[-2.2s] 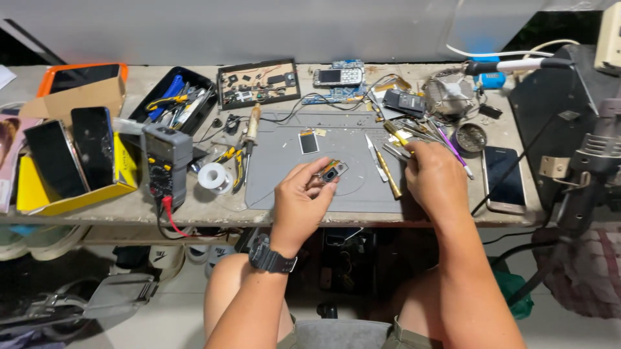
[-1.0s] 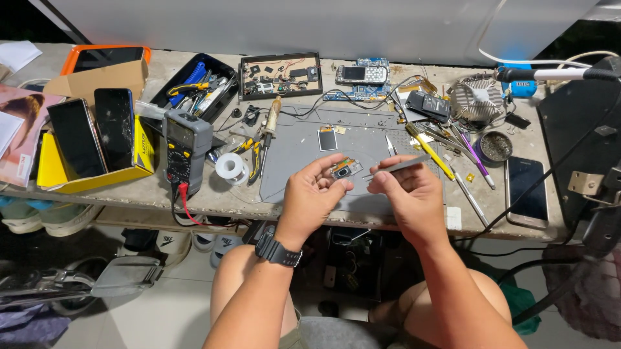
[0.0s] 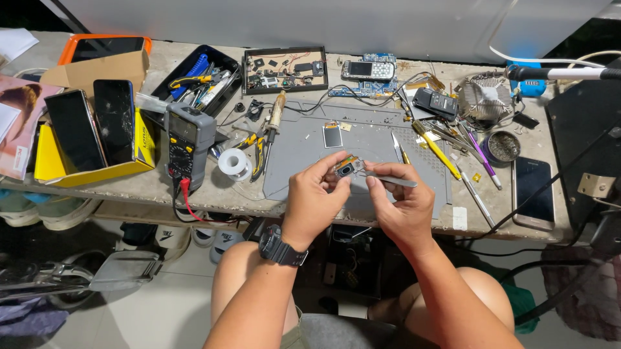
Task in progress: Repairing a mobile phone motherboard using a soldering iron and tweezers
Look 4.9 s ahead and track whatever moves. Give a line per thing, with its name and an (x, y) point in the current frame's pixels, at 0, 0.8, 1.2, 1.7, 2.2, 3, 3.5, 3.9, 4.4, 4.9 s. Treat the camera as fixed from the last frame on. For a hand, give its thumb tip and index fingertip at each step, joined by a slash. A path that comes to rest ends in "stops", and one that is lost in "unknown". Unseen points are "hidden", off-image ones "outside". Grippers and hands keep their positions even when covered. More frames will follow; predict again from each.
metal tweezers: (391, 179) (389, 180) (382, 185) (372, 192) (366, 196) (375, 197) (380, 195) stops
left hand: (345, 181)/(343, 153) (345, 180)/(346, 152) (345, 180)/(343, 153) (335, 167)/(341, 159) (334, 171)/(341, 163) (335, 166)/(340, 161) stops
right hand: (369, 178)/(375, 171) (369, 177)/(375, 170) (363, 178)/(365, 177) (356, 183)/(358, 183) (351, 186)/(351, 188) (354, 183)/(357, 186) (357, 182)/(363, 185) stops

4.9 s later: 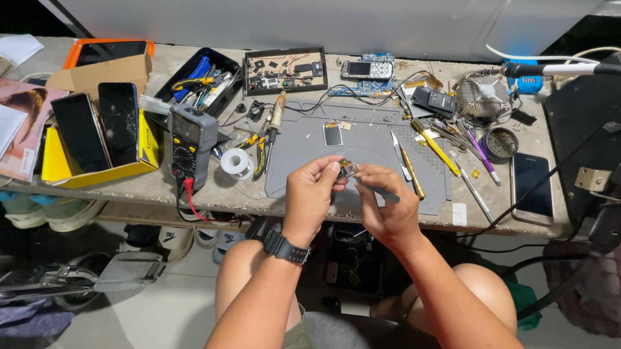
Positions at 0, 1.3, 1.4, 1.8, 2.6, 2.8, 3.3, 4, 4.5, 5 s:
metal tweezers: (379, 190) (377, 192) (377, 192) (383, 192) (381, 190) (382, 191) (378, 195) (366, 204) (358, 210) (352, 215)
left hand: (335, 164)/(340, 157) (336, 165)/(341, 160) (337, 165)/(342, 160) (338, 166)/(344, 160) (339, 166)/(344, 161) (339, 167)/(344, 161) (341, 171)/(347, 161) (350, 175)/(349, 160) (349, 172)/(347, 153) (341, 174)/(343, 149)
right hand: (358, 180)/(363, 181) (357, 180)/(361, 180) (356, 181)/(360, 181) (360, 180)/(366, 181) (363, 179)/(366, 178) (363, 180)/(367, 179) (362, 181)/(360, 178) (359, 179)/(358, 179) (355, 185)/(350, 193) (350, 193)/(345, 201)

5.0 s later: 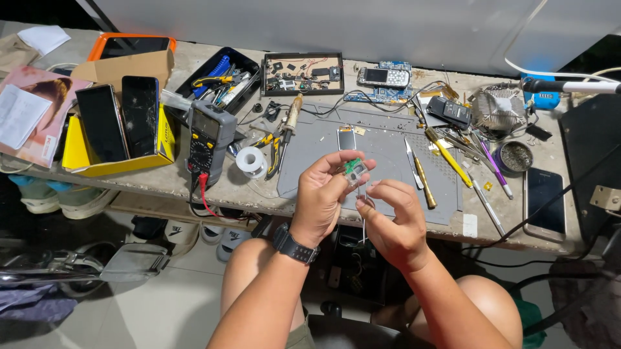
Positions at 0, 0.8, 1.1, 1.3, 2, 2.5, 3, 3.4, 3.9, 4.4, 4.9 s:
clear plastic phone module with green circuit strip: (356, 173) (362, 176) (362, 177) (362, 183) (371, 178) (368, 178) (367, 191) stops
metal tweezers: (364, 219) (383, 205) (391, 203) (385, 204) (401, 191) (396, 190) (396, 188) (400, 182) (407, 184) (409, 182) (414, 178)
small black phone speaker: hidden hidden hidden hidden (347, 168) (338, 161) (360, 173) (365, 179) (376, 178) stops
left hand: (354, 178)/(357, 153) (357, 180)/(363, 159) (358, 178)/(365, 159) (358, 179)/(364, 161) (340, 171)/(347, 155) (339, 164)/(337, 152) (352, 167)/(361, 169) (360, 168)/(360, 184) (370, 173)/(370, 175) (372, 177)/(373, 177) (375, 173)/(378, 168)
right hand: (364, 198)/(358, 205) (361, 195)/(374, 182) (369, 190)/(379, 174) (362, 190)/(364, 173) (383, 181)/(380, 178) (380, 186)/(377, 178) (376, 182)/(371, 171) (378, 182)/(372, 173) (386, 182)/(382, 180) (386, 185)/(384, 176) (391, 176)/(385, 175)

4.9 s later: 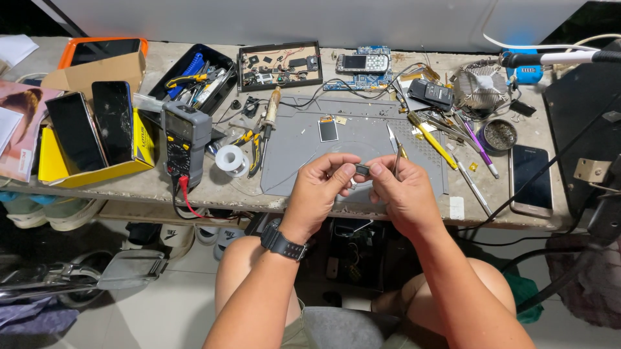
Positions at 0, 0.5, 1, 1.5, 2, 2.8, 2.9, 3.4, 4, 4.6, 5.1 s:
clear plastic phone module with green circuit strip: (348, 183) (348, 183) (348, 183) (348, 183) (348, 183) (348, 183) (348, 183) (347, 179) (363, 159) (375, 159) (368, 169)
metal tweezers: (397, 165) (397, 162) (387, 171) (398, 167) (394, 172) (381, 154) (379, 151) (385, 150) hidden hidden (385, 189)
small black phone speaker: (362, 170) (361, 169) (352, 172) (277, 63) hidden hidden hidden hidden hidden hidden hidden
left hand: (355, 164)/(359, 158) (352, 164)/(356, 159) (347, 173)/(345, 162) (272, 67)/(274, 58) (252, 63)/(265, 60) (335, 179)/(346, 162) (336, 184)/(345, 164) (343, 185)/(344, 170) (359, 171)/(347, 156) (369, 173)/(354, 156) (360, 180)/(359, 147)
right hand: (374, 165)/(368, 164) (371, 165)/(366, 164) (360, 176)/(359, 165) (373, 169)/(371, 161) (371, 172)/(367, 168) (389, 161)/(373, 155) (385, 161)/(371, 155) (387, 155)/(378, 149) (379, 168)/(379, 156) (378, 165)/(374, 164) (368, 176)/(365, 175)

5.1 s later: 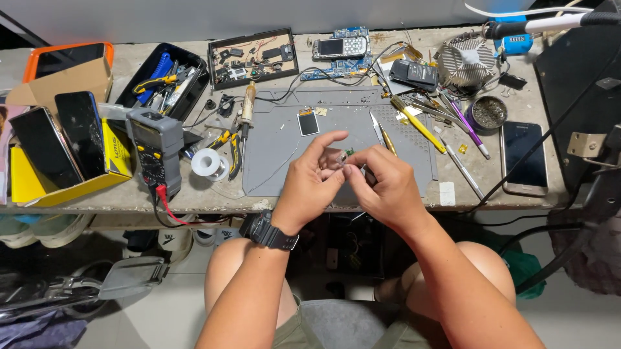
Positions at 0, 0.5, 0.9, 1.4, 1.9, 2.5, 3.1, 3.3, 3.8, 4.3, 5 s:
clear plastic phone module with green circuit strip: (346, 158) (340, 160) (338, 162) (339, 160) (339, 161) (336, 162) (335, 159) (335, 161) (332, 164) (331, 164) (324, 160)
metal tweezers: (369, 176) (369, 179) (369, 176) (377, 158) (385, 139) (380, 156) (374, 166) (379, 167) (369, 179) (369, 175) (355, 181)
left hand: (344, 169)/(339, 135) (349, 171)/(346, 149) (351, 177)/(346, 153) (346, 172)/(343, 146) (345, 173)/(337, 148) (345, 174)/(337, 150) (343, 173)/(336, 145) (344, 174)/(336, 148) (344, 176)/(330, 152) (344, 176)/(332, 149) (335, 172)/(320, 150)
right hand: (349, 164)/(347, 164) (348, 165)/(344, 167) (351, 162)/(345, 165) (374, 148)/(359, 142) (430, 130)/(401, 129) (359, 163)/(377, 154) (356, 168)/(371, 161) (358, 171)/(375, 163) (347, 177)/(364, 173) (346, 174)/(361, 172) (339, 177)/(350, 176)

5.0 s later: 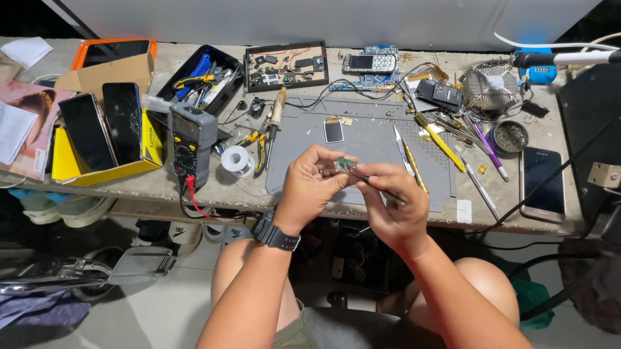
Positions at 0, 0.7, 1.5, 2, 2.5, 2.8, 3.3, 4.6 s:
clear plastic phone module with green circuit strip: (345, 166) (342, 163) (344, 163) (347, 166) (342, 164) (346, 165) (344, 166) (322, 174)
metal tweezers: (377, 187) (370, 193) (375, 188) (381, 185) (367, 190) (377, 185) (403, 165) (378, 164)
left hand: (356, 178)/(342, 155) (354, 174)/(340, 155) (355, 173)/(341, 151) (356, 177)/(346, 152) (354, 173)/(341, 153) (357, 176)/(344, 153) (356, 179)/(345, 157) (350, 172)/(347, 171)
right hand: (362, 182)/(373, 182) (354, 183)/(363, 187) (360, 179)/(370, 180) (363, 180)/(374, 177) (353, 180)/(357, 181) (359, 177)/(369, 175) (395, 159)/(387, 157) (360, 166)/(357, 172)

